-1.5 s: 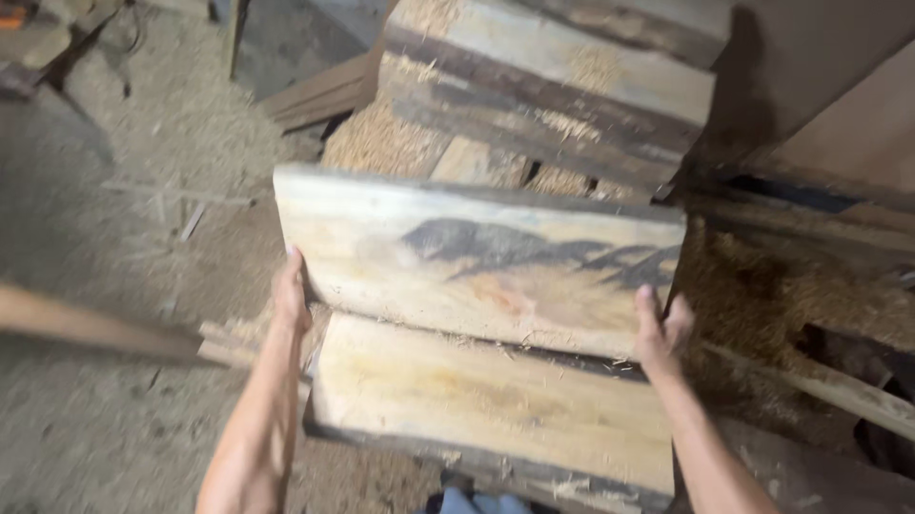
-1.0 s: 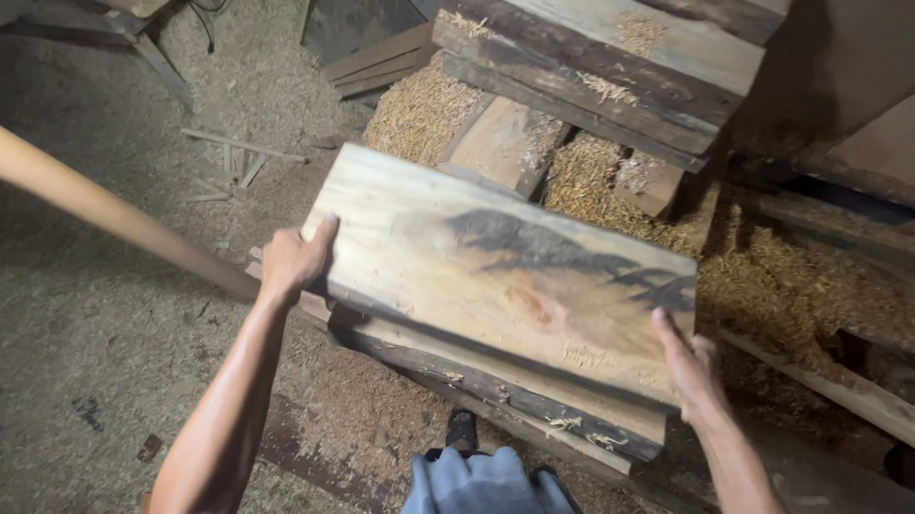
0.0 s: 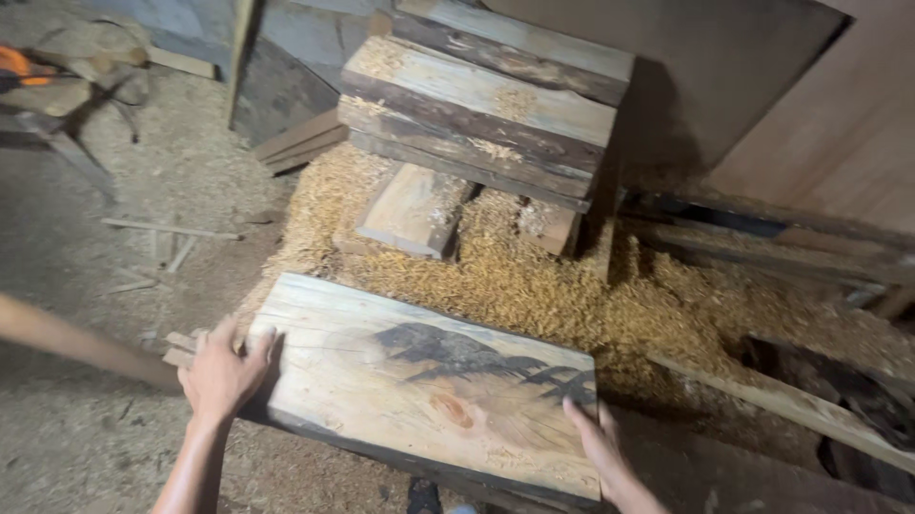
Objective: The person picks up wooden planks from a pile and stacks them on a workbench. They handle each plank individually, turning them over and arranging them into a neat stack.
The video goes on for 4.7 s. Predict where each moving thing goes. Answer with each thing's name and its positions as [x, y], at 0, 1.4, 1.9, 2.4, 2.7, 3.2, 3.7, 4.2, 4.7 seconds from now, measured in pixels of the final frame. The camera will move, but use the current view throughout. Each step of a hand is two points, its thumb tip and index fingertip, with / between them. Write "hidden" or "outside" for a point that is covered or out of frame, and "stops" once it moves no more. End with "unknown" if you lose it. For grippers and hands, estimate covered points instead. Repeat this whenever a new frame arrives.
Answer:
wide plank with orange knot and dark streaks: [426, 385] [482, 432] [482, 432] [482, 432] [482, 432] [482, 432] [482, 432] hidden hidden
narrow bark-edged plank with patches of shavings: [479, 103] [483, 117] [483, 134] [493, 137] [488, 148] [481, 190] [456, 309] [431, 333] [419, 357]
plank with dark oval patch: [465, 150] [475, 164] [476, 181] [479, 185] [470, 191] [463, 243] [440, 380] [420, 414] [400, 410]
left hand: [277, 330]/[244, 315] [394, 88]/[350, 93] [388, 119]/[347, 126] [364, 102]/[343, 129] [358, 99]/[341, 126] [281, 168]/[298, 177] [231, 281]/[245, 298] [235, 312]/[212, 305] [396, 221]/[373, 182]
right hand: [567, 400]/[581, 401] [619, 144]/[629, 178] [624, 165]/[636, 185] [621, 167]/[632, 194] [615, 181]/[619, 202] [631, 233]/[637, 231] [621, 346]/[615, 343] [601, 387]/[617, 362] [587, 301]/[602, 279]

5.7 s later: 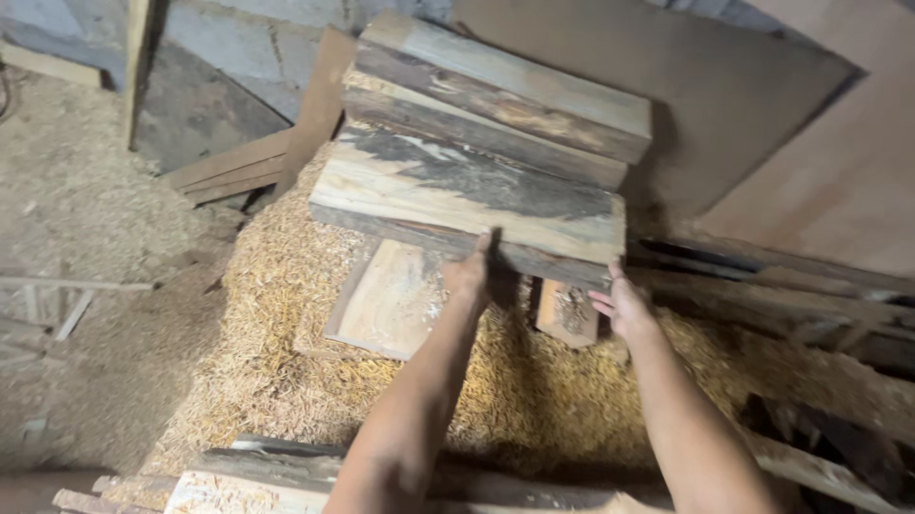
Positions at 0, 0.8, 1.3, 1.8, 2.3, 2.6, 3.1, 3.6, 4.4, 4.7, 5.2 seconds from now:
plank with jagged grey stain along one side: [469, 203] [477, 268] [443, 485] [434, 489] [434, 486] [404, 506] outside outside outside stops
left hand: [491, 228]/[459, 243] [421, 261]/[411, 262] outside outside outside outside outside outside outside outside outside
right hand: [609, 248]/[605, 266] [625, 343]/[608, 320] [682, 450]/[669, 417] [634, 448]/[620, 413] [651, 449]/[629, 424] [649, 485]/[655, 402] [651, 507]/[620, 417] [615, 488]/[601, 431] outside outside [756, 449]/[740, 445]

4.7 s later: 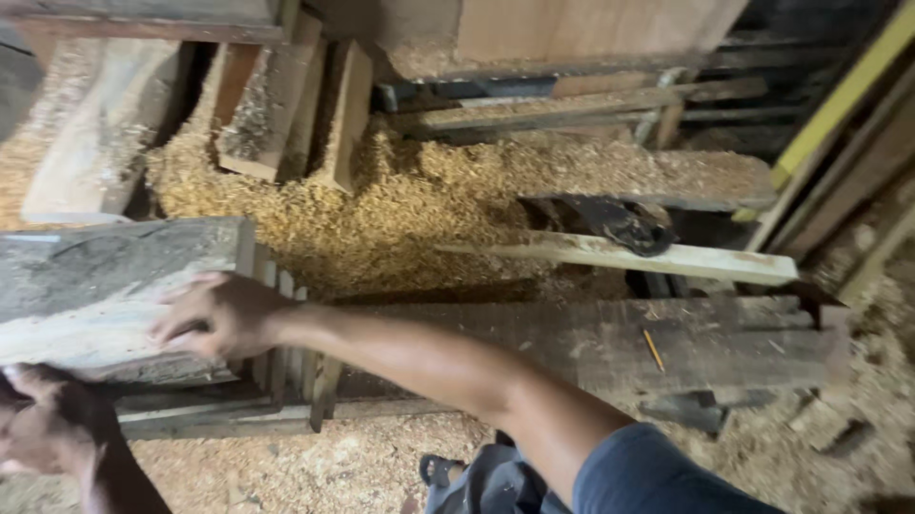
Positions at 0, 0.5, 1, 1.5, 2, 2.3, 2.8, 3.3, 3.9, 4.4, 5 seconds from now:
dark hand saw: [612, 221] [612, 221] [612, 221] [612, 221] [612, 221] [612, 221] [612, 221] [612, 221] [604, 205] [647, 207] [644, 180]
left hand: [9, 372]/[7, 370] [200, 278]/[166, 259] [445, 222]/[421, 192] [430, 212]/[392, 195] [435, 261]/[427, 252] [423, 268]/[408, 259] [441, 257]/[430, 253] [460, 242]/[449, 234] [507, 252]/[500, 245] [529, 238]/[521, 228] [460, 219]/[423, 203]
right hand: [177, 343]/[155, 346] [379, 207]/[373, 210] [491, 186]/[486, 181] [460, 197]/[464, 169] [421, 197]/[416, 189] [380, 191]/[383, 162] [429, 188]/[431, 168] [488, 246]/[483, 234] [614, 214]/[626, 223] [645, 221]/[658, 220] [492, 198]/[487, 185]

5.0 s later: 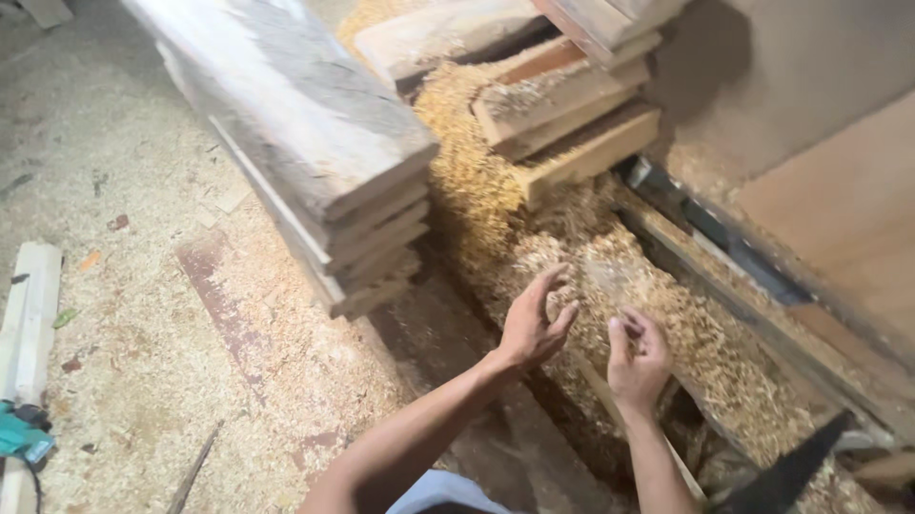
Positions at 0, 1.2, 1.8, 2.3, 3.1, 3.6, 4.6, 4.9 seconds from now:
narrow bark-edged plank with patches of shavings: hidden hidden hidden hidden [335, 135] [335, 135] [335, 135] [282, 96]
plank with jagged grey stain along one side: [293, 93] [275, 77] [296, 89] [319, 60] [609, 275] [614, 286] [656, 277] [656, 277]
left hand: [570, 307]/[558, 265] [317, 112]/[233, 94] [309, 119]/[267, 138] [337, 123]/[278, 125] [581, 272]/[576, 254] [568, 287]/[545, 281] [380, 107]/[358, 77] [348, 128]/[269, 110]
right hand: [617, 323]/[626, 309] [372, 120]/[388, 88] [365, 107]/[389, 119] [412, 131]/[444, 162] [611, 324]/[609, 345] [614, 307]/[617, 344] [422, 144]/[423, 154] [384, 137]/[398, 163]

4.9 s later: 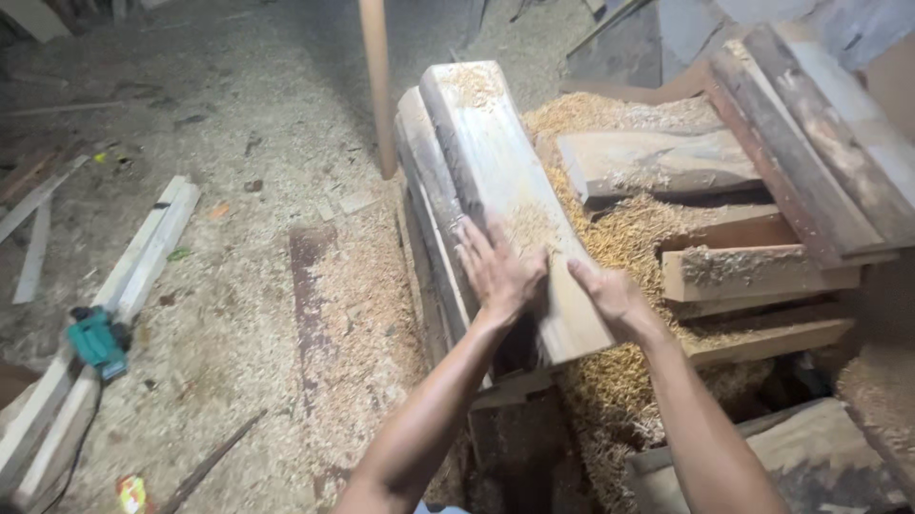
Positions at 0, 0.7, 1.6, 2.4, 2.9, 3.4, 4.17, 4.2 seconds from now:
narrow bark-edged plank with patches of shavings: [512, 207] [641, 285] [784, 484] [779, 490] [775, 488] [817, 464] stops
plank with dark oval patch: hidden [464, 228] [464, 228] [464, 228] [464, 228] [464, 228] [504, 216] [503, 218]
left hand: [546, 244]/[481, 202] [604, 320]/[550, 269] [737, 474]/[740, 431] [740, 480]/[743, 449] [765, 489]/[758, 440] [732, 366]/[729, 331] [518, 253]/[457, 228] [520, 255]/[457, 229]
right hand: [576, 265]/[573, 288] [616, 384]/[614, 406] outside outside [720, 509]/outside [683, 392]/[680, 386] [560, 260]/[572, 263] [560, 261]/[573, 263]

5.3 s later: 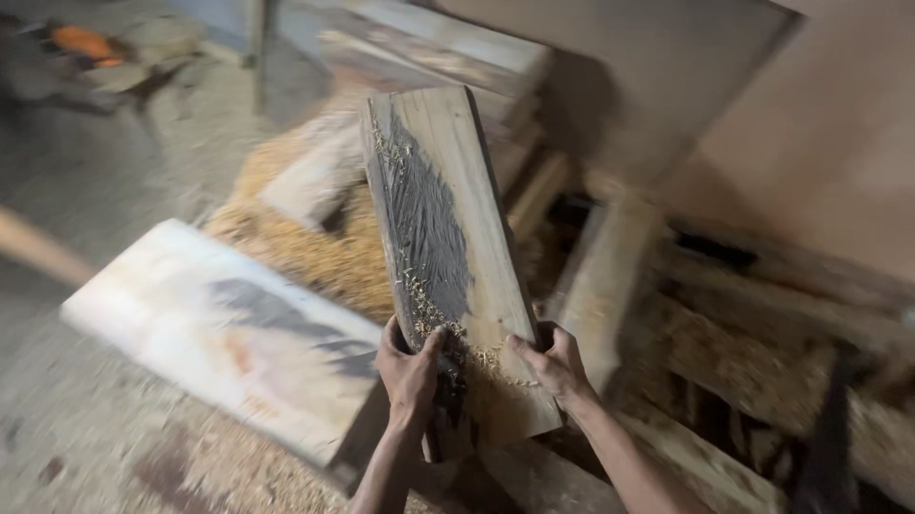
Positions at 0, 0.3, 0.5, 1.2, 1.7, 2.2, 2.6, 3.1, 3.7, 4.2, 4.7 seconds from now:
wide plank with orange knot and dark streaks: [236, 336] [236, 336] [236, 336] [236, 336] [236, 336] [236, 336] [267, 327] [282, 356] [358, 309] [563, 289] [623, 305]
plank with dark oval patch: [455, 271] [558, 279] [594, 300] [601, 302] [616, 276] [616, 276] [616, 276] [616, 276] [616, 276] [616, 276] hidden
left hand: [439, 327]/[412, 309] [535, 321]/[513, 298] [563, 322]/[552, 303] [565, 316]/[551, 296] [549, 299]/[524, 278] [323, 338]/[293, 320] [286, 364]/[228, 388] [291, 390]/[269, 414] [377, 374]/[351, 378] [543, 347]/[513, 333] [552, 311]/[582, 322]
right hand: [509, 339]/[527, 350] [592, 356]/[604, 371] [610, 367]/[614, 380] [611, 351]/[614, 365] [598, 330]/[627, 316] [401, 332]/[408, 307] [369, 321]/[388, 303] [368, 357]/[386, 346] [456, 356]/[484, 346] [620, 370]/[633, 383] [650, 374]/[659, 399]

